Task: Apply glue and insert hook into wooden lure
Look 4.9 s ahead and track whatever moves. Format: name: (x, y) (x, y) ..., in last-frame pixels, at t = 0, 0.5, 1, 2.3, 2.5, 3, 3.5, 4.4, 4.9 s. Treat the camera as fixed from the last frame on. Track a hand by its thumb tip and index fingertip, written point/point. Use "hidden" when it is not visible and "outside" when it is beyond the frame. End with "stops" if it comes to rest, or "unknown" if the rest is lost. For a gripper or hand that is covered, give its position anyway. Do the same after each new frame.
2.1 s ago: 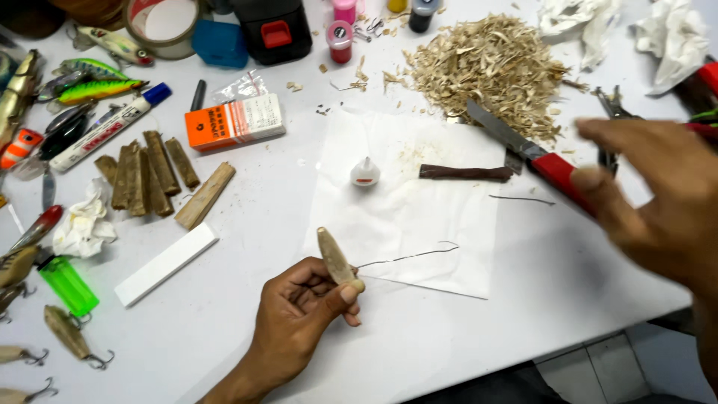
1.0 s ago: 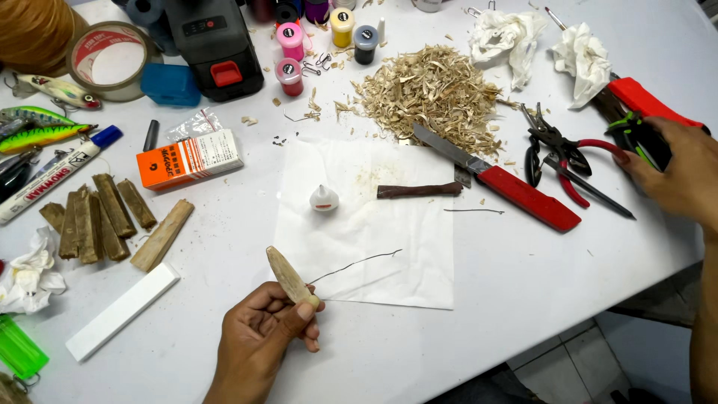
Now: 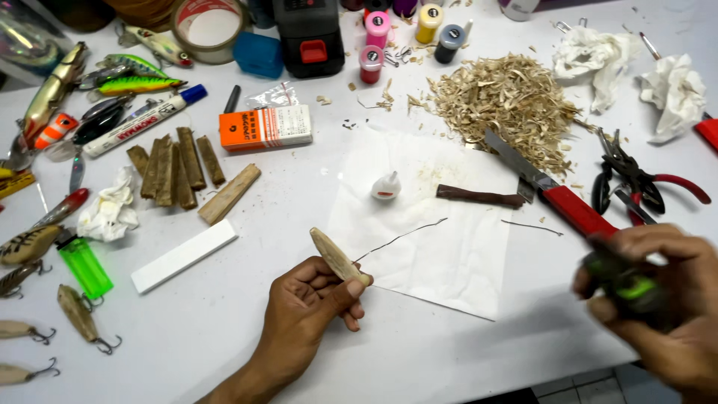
unpainted wooden lure body with wire: (338, 257) (332, 271) (341, 274) (337, 268) (339, 269) (340, 270) (342, 277) (346, 284) (350, 277)
green and black pliers: (626, 285) (426, 310) (428, 310) (430, 307) (422, 305) (415, 305) (415, 313) (421, 318) (426, 312)
left hand: (362, 284)/(366, 278) (359, 298)/(357, 293) (365, 301)/(367, 290) (363, 296)/(361, 294) (364, 298)/(361, 296) (366, 300)/(361, 297) (367, 305)/(356, 314) (375, 311)/(362, 320) (379, 310)/(366, 315)
right hand: (609, 301)/(639, 248) (420, 339)/(438, 337) (427, 335)/(436, 334) (427, 331)/(454, 334) (420, 331)/(451, 335) (415, 331)/(446, 338) (412, 337)/(428, 333) (421, 339)/(444, 337) (424, 332)/(448, 335)

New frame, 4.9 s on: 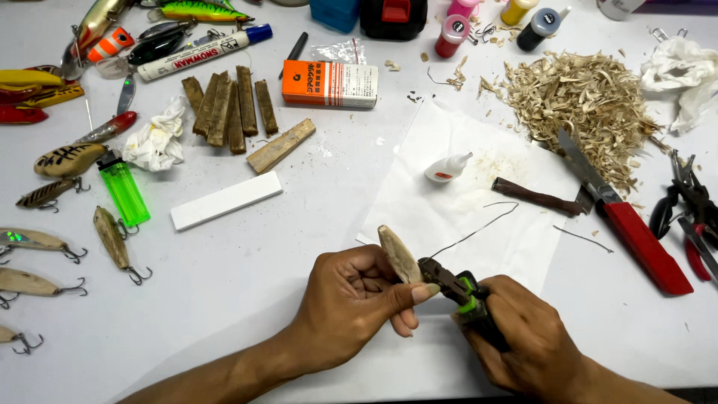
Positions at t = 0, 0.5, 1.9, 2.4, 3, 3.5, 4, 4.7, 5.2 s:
left hand: (427, 292)/(410, 295) (416, 279)/(418, 276) (413, 275)/(417, 267) (414, 276)/(419, 263) (414, 276)/(420, 262) (413, 278)/(418, 263) (416, 281)/(421, 272) (410, 284)/(411, 300) (405, 284)/(401, 304)
right hand: (461, 322)/(486, 328) (456, 320)/(478, 326) (457, 321)/(470, 319) (458, 324)/(475, 324) (458, 323)/(475, 324) (457, 322)/(477, 320) (450, 330)/(452, 279) (456, 323)/(455, 298) (453, 325)/(453, 292)

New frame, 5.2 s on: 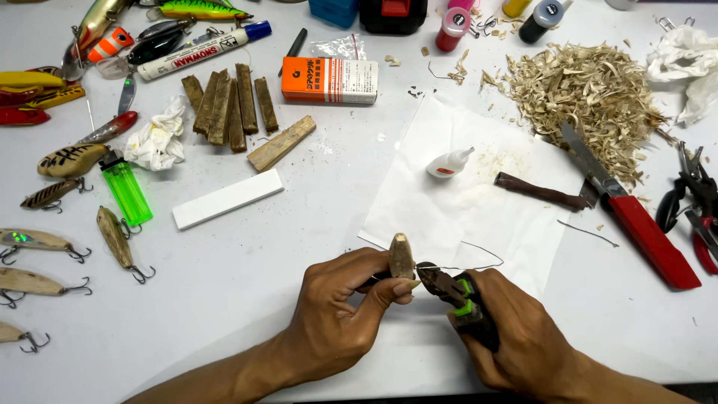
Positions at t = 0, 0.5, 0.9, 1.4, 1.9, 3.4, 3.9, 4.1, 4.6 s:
unpainted wooden lure body with wire: (402, 259) (397, 262) (394, 262) (395, 265) (386, 241) (444, 218) (420, 266) (497, 236) (510, 225)
green and black pliers: (463, 304) (457, 304) (455, 303) (455, 305) (490, 294) outside stops
left hand: (406, 277)/(403, 298) (398, 278)/(403, 276) (394, 276)/(397, 283) (391, 277)/(403, 277) (390, 265)/(395, 266) (428, 247)/(429, 258) (419, 268)/(447, 238) (465, 270)/(467, 199) (585, 250)/(589, 230)
right hand: (456, 318)/(456, 285) (457, 316)/(455, 289) (459, 316)/(454, 287) (463, 315)/(453, 292) (480, 327)/(483, 253) (668, 288)/(628, 242) (498, 267)/(478, 288) (568, 234)/(533, 238) (600, 206)/(567, 194)

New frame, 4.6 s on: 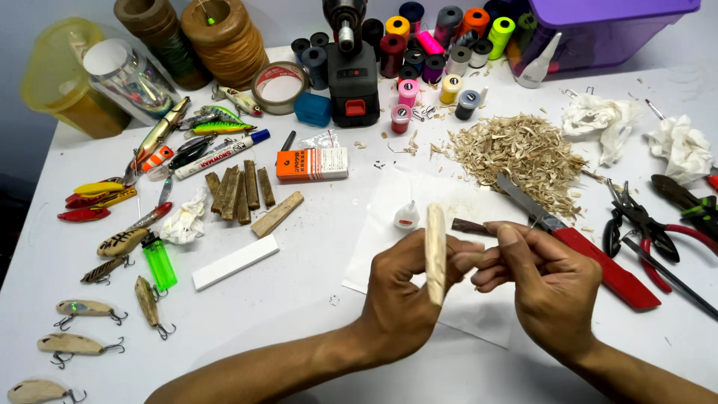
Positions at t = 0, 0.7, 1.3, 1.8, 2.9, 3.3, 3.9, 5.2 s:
unpainted wooden lure body with wire: (435, 254) (406, 186) (405, 195) (431, 203) (425, 218) (417, 215) (416, 214) (316, 202)
left hand: (470, 260)/(477, 248) (442, 207)/(464, 209) (429, 207)/(450, 213) (446, 220)/(468, 226) (458, 235)/(475, 240) (450, 232)/(470, 239) (452, 232)/(473, 231) (351, 246)/(371, 256)
right hand: (503, 233)/(486, 228) (559, 295)/(502, 305) (472, 285)/(452, 309) (454, 290)/(444, 313) (489, 274)/(440, 287) (472, 277)/(469, 314) (481, 273)/(451, 276) (433, 232)/(431, 217)

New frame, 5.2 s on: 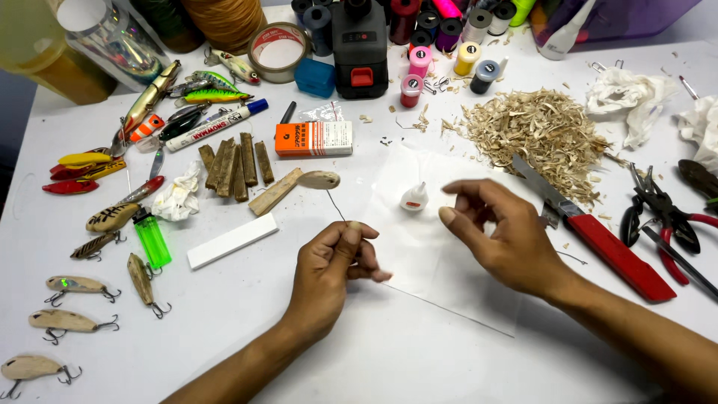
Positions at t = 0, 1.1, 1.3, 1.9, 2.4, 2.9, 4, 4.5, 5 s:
unpainted wooden lure body with wire: (319, 180) (408, 202) (421, 204) (436, 203) stops
small white glue bottle: (414, 199) (505, 215) (513, 213) (492, 224) (485, 226) (479, 227) (482, 223) stops
left hand: (356, 228)/(377, 239) (362, 231)/(376, 256) (374, 219)/(372, 251) (399, 198)/(377, 229) (395, 202)/(375, 232) stops
right hand: (444, 216)/(443, 199) (494, 225)/(529, 242) (501, 226)/(515, 236) (480, 236)/(479, 210) (477, 240)/(474, 210) (470, 242)/(468, 211) (480, 241)/(471, 211) (479, 228)/(473, 225) (477, 222)/(476, 238)

